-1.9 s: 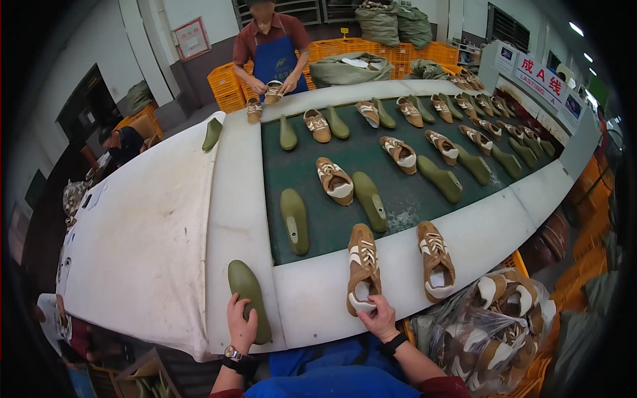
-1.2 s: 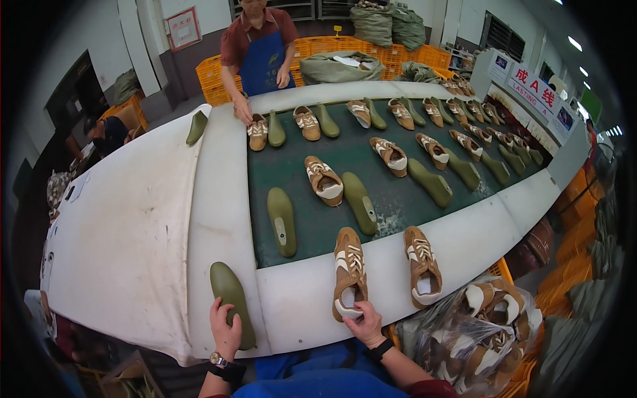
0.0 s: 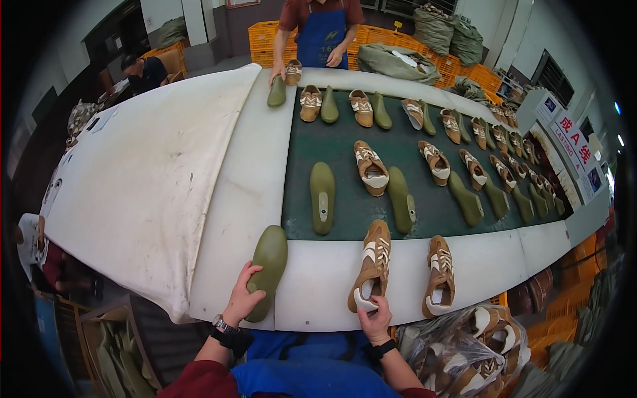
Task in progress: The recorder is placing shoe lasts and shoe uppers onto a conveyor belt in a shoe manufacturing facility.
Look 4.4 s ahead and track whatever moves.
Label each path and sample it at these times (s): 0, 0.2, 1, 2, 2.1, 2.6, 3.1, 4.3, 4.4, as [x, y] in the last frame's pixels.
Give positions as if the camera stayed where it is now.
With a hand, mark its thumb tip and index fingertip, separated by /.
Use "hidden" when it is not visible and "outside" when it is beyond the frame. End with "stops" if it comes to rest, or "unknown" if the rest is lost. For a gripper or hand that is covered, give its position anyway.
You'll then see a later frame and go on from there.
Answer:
green plastic shoe last: [262, 273] [265, 273] [267, 273] [264, 270] [265, 269] [257, 267] [252, 268] [259, 261] [260, 260]
brown and white shoe upper: [371, 266] [369, 267] [306, 168] [315, 150] [303, 152] [310, 156] stops
brown and white shoe upper: [439, 276] [439, 276] [439, 276] [439, 276] [439, 276] [439, 276] [419, 266] [319, 278] [319, 277]
right hand: [357, 309]/[372, 297] [356, 309]/[372, 297] [306, 184]/[308, 174] [301, 169]/[302, 164] [305, 172]/[306, 165] [349, 244]/[350, 227] [405, 294]/[409, 292] [324, 310]/[344, 289] [324, 311]/[343, 289]

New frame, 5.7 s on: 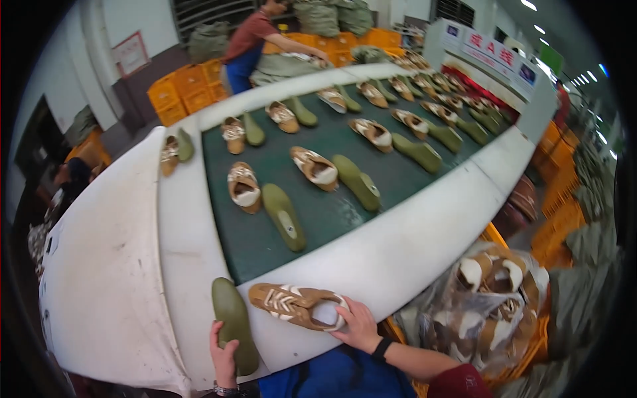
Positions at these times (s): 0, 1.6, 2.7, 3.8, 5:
green plastic shoe last: [234, 323] [231, 327] [228, 329] hidden [210, 237]

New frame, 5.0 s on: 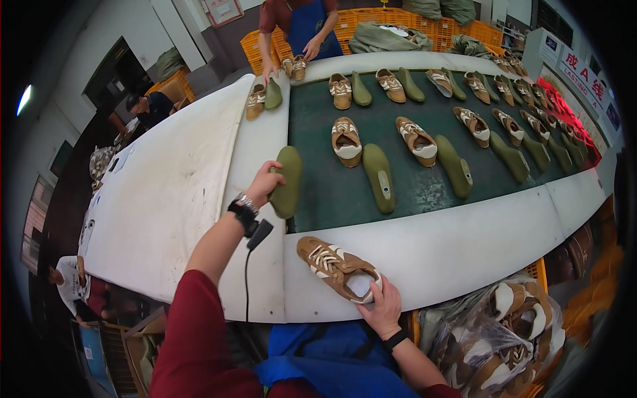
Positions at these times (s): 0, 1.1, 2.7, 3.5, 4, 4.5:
green plastic shoe last: [287, 181] [310, 189] stops
brown and white shoe upper: [339, 270] [343, 266] [263, 259] stops
left hand: [284, 182]/[282, 168] [287, 280]/[288, 260] [271, 296]/[260, 288] stops
right hand: [360, 303]/[372, 282] [361, 301]/[376, 277] [389, 284]/[398, 270] [390, 283]/[398, 270] unknown

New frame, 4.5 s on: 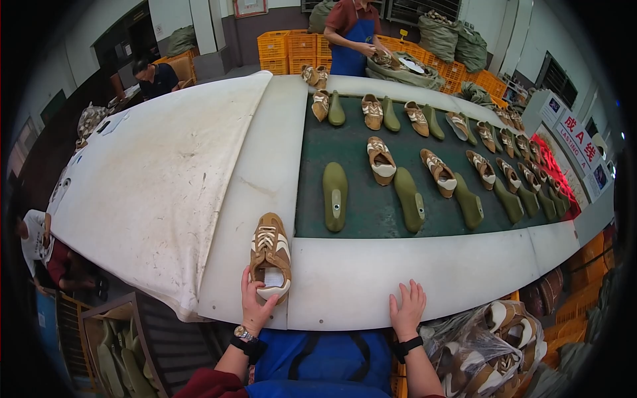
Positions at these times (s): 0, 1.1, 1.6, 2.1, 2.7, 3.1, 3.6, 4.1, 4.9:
brown and white shoe upper: [270, 258] [267, 257] [264, 256] [252, 248] [237, 238] [295, 144] [311, 166] stops

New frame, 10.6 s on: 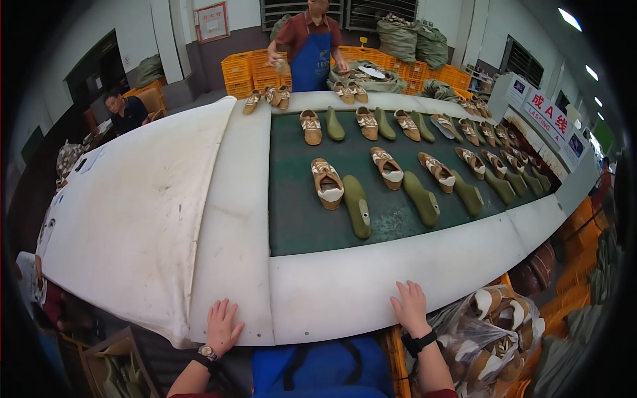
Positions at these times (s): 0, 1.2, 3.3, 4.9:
left hand: [241, 325]/[233, 305] [216, 326]/[207, 306] [210, 323]/[202, 304] unknown

